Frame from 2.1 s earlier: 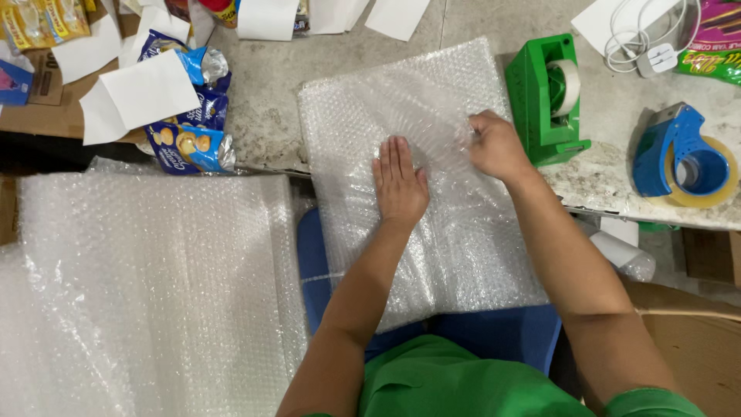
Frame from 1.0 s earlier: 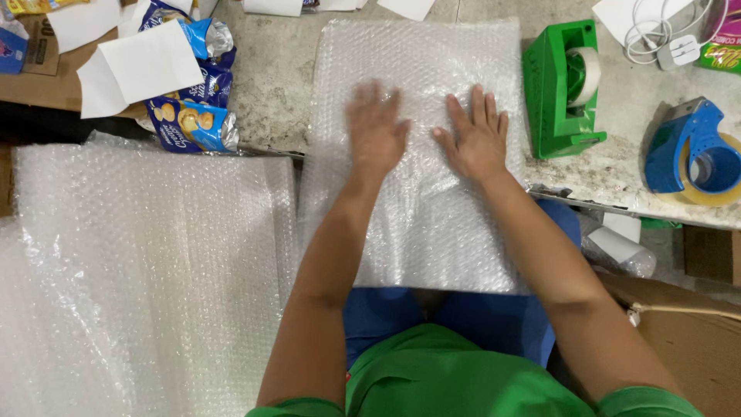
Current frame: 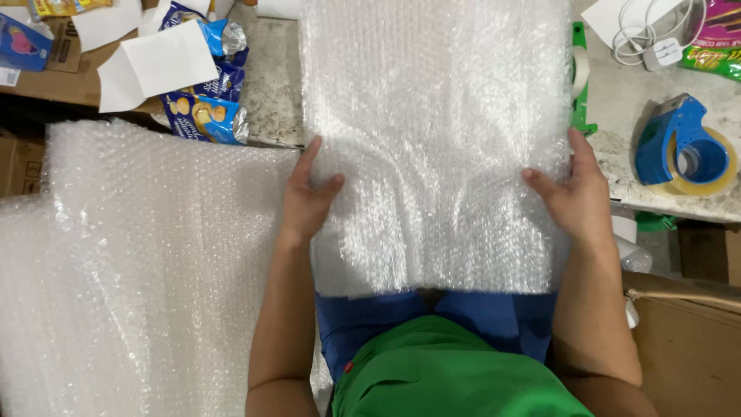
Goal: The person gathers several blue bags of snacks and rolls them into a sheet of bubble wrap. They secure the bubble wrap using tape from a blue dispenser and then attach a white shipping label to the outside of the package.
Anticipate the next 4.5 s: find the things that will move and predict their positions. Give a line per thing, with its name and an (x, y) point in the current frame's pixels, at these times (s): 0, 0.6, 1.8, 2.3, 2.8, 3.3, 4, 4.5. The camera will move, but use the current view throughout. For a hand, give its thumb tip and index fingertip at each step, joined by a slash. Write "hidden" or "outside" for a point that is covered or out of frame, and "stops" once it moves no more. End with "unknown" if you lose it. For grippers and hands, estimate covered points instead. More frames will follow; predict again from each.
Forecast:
bubble wrap sheet: (438, 139) (417, 132) stops
stack of bubble wrap sheets: (438, 145) (416, 129) stops
blue cream puffs bag: (205, 118) (205, 118) (205, 67) (395, 104) stops
blue cream puffs bag: (206, 32) (206, 32) (206, 32) (206, 32) (206, 32) (206, 32) (272, 31) (285, 32)
blue cream puffs bag: hidden hidden hidden (204, 92) (204, 92) (204, 92) (251, 77) (224, 43)
blue cream puffs bag: (222, 79) hidden hidden hidden hidden hidden hidden (194, 42)
long white paper slip: (168, 59) (168, 59) (201, 31) (189, 38) (210, 62) (252, 60) (252, 60) (273, 18)
left hand: (344, 175)/(318, 135) (206, 64)/(144, 76) (185, 19)/(168, 5) (258, 31)/(208, 39) (235, 33)/(178, 39) (245, 51)/(193, 47) (241, 68)/(242, 70) (223, 45)/(218, 44)
right hand: (524, 172)/(569, 131) (406, 125)/(420, 100) (407, 122)/(424, 99) (417, 129)/(433, 97) (429, 127)/(443, 97) (428, 135)/(439, 107) (294, 98)/(277, 49) (313, 40)/(312, 28)

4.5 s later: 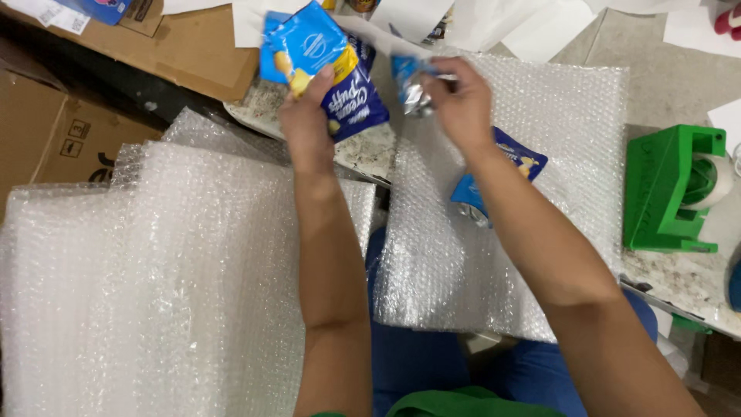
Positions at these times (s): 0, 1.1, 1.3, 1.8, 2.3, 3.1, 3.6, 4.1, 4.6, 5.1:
blue cream puffs bag: (411, 81) (685, 306) stops
blue cream puffs bag: (330, 70) (613, 347) (606, 373) (619, 348) (640, 327) stops
blue cream puffs bag: (295, 60) (515, 313) (503, 326) (568, 264) (535, 275) stops
long white paper slip: (382, 41) (689, 358) outside (657, 404) (713, 392) (728, 354) outside (667, 313) (683, 319) outside
small white paper label: hidden hidden hidden outside outside (593, 411) (530, 404) (484, 391) (488, 384) (513, 337)
left hand: (327, 71)/(318, 63) (594, 331)/(600, 290) (579, 361)/(585, 305) (551, 326)/(603, 291) (572, 333)/(607, 227) (613, 378)/(597, 357) (550, 375)/(538, 354) (506, 369)/(499, 348) (512, 365)/(505, 343) (513, 322)/(517, 315)
right hand: (424, 81)/(428, 67) (651, 377)/(654, 275) (724, 397)/(642, 295) (623, 342)/(619, 327) (720, 334)/(723, 322) outside outside (653, 254)/(679, 263) (642, 245)/outside (537, 349)/(557, 291)

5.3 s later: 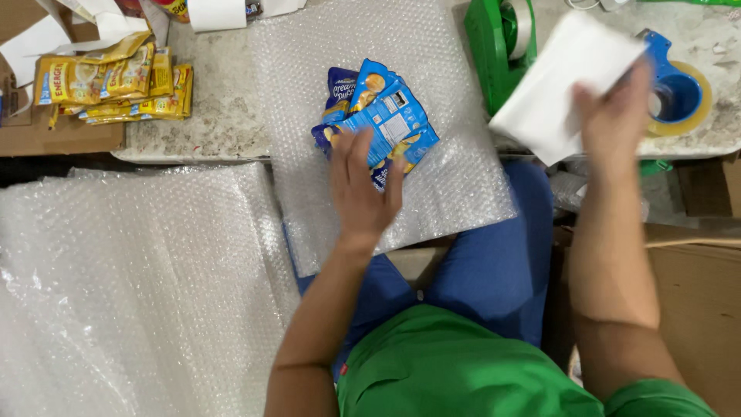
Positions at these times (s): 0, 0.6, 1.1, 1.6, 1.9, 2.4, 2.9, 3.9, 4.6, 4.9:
blue cream puffs bag: (339, 93) (339, 93) (339, 93) (361, 112) (369, 99) (379, 81) (379, 81) (379, 81) hidden hidden
blue cream puffs bag: (370, 85) (381, 86) (463, 77) (448, 95) (345, 99) (358, 115) (367, 119) (337, 115) (315, 108) (318, 109)
blue cream puffs bag: (373, 125) (358, 97) (285, 118) stops
blue cream puffs bag: (405, 151) (405, 151) (405, 151) (405, 151) (405, 151) (405, 151) (428, 180) (395, 114) (370, 112) (372, 115)
small white paper label: (585, 70) (558, 59) stops
left hand: (405, 163)/(367, 131) (378, 122)/(337, 81) (369, 105)/(341, 74) (345, 166)/(363, 129) (331, 112)/(308, 98) (358, 121)/(318, 112) (361, 125)/(322, 113) (354, 125)/(324, 109) (351, 113)/(334, 102) (351, 113)/(339, 106)
right hand: (577, 89)/(614, 47) (398, 76)/(404, 59) (507, 78)/(516, 79) (501, 88)/(516, 46) (377, 72)/(382, 46) (395, 101)/(418, 82) (454, 140)/(468, 139) (339, 140)/(347, 102) (364, 127)/(341, 97) (355, 115)/(346, 93)

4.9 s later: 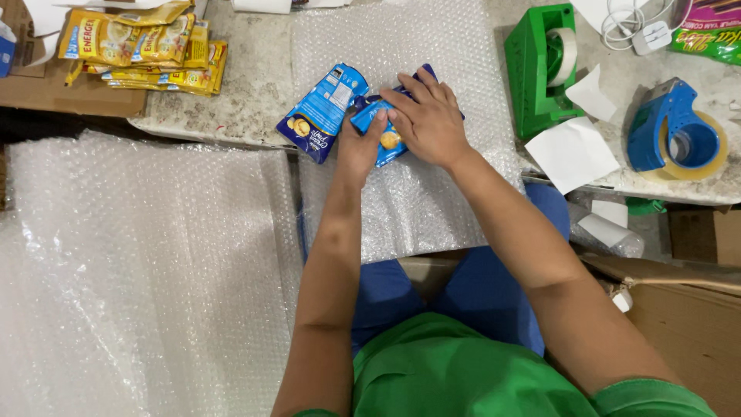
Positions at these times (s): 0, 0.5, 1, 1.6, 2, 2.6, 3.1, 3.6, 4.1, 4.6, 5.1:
blue cream puffs bag: (364, 105) (399, 119) (433, 132) (433, 135) (433, 136) (416, 146) (429, 125) (425, 139) (399, 155) (422, 152) (417, 151)
blue cream puffs bag: (322, 112) (318, 112) (475, 190) (454, 98) (405, 103) (417, 92) (415, 65) (432, 66) (427, 75) (414, 78) (405, 88)
blue cream puffs bag: (403, 118) (415, 117) (412, 112) (375, 119) (400, 142) (401, 132) (407, 114) (427, 112) (403, 123) (408, 120) (400, 121)
left hand: (383, 114)/(368, 105) (394, 122)/(368, 112) (389, 120)/(364, 116) (384, 123)/(363, 116) (379, 118)/(363, 114) (370, 88)/(383, 89) (374, 89)/(384, 95) (427, 144)/(401, 42) (394, 152)/(392, 79) (391, 161)/(392, 74) (403, 289)/(416, 226)
right hand: (392, 117)/(385, 94) (344, 95)/(352, 78) (540, 159)/(530, 172) (514, 39)/(499, 38) (416, 88)/(446, 81) (465, 70)/(439, 80) (446, 89)/(467, 32) (453, 92)/(454, 63) (416, 172)/(401, 68) (421, 164)/(406, 70) (424, 163)/(405, 77)

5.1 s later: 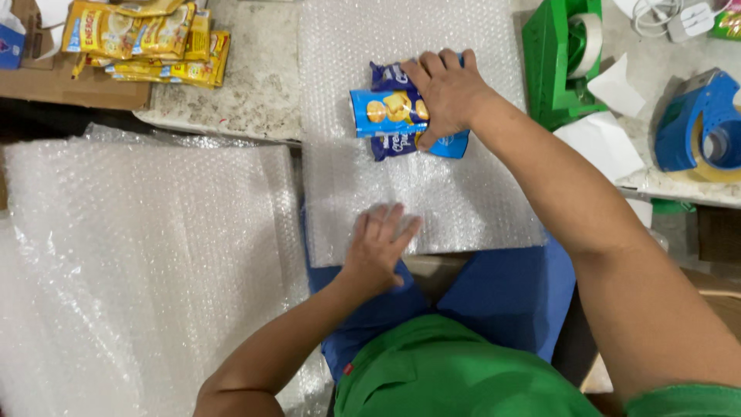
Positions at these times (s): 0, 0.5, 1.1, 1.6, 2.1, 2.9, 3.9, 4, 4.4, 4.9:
bubble wrap sheet: (419, 127) (420, 132) (418, 134) (412, 115) (430, 102) (428, 95) (415, 76) (417, 79) (420, 118) (414, 125)
blue cream puffs bag: (405, 76) (405, 77) (405, 76) (397, 75) (430, 80) (431, 69) hidden hidden hidden hidden
left hand: (403, 287)/(417, 222) (393, 264)/(392, 240) (369, 178)/(373, 170) (419, 141)/(394, 132) (411, 92)/(407, 88) (414, 74)/(407, 84) (397, 125)/(409, 121) (386, 112)/(406, 109) (317, 64)/(366, 59) (376, 74)/(368, 79)
right hand: (426, 155)/(408, 64) (427, 157)/(408, 63) (424, 156)/(407, 64) (415, 140)/(406, 61) (444, 100)/(424, 64) (519, 59)/(554, 0) (410, 23)/(426, 34) (407, 22)/(415, 34) (406, 101)/(401, 90) (397, 98)/(401, 96)

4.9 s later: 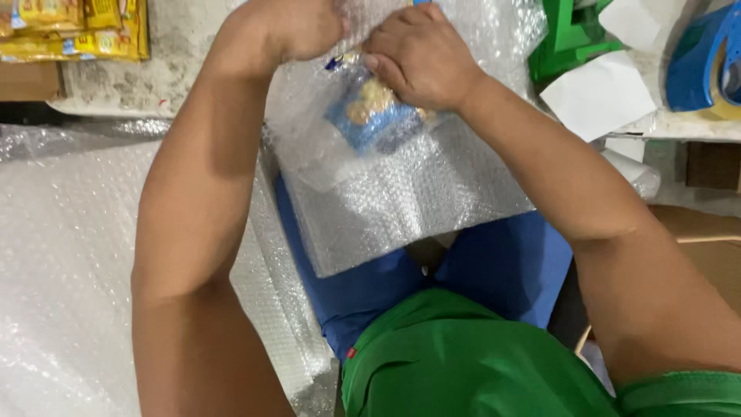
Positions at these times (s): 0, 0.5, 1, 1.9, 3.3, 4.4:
bubble wrap sheet: (394, 87) (412, 93) (414, 87) (399, 74) (391, 90) (408, 95)
blue tape dispenser: (706, 60) (706, 60) (706, 60) (706, 60) (465, 115) (687, 160)
left hand: (343, 26)/(332, 32) (370, 112)/(370, 71) (400, 86)/(400, 57) (425, 155)/(426, 119) (398, 124)/(389, 121) (436, 135)/(414, 83)
right hand: (375, 62)/(378, 57) (383, 101)/(394, 88) (412, 119)/(411, 85) (482, 24)/outside (454, 141)/(475, 77) (670, 190)/(713, 119)

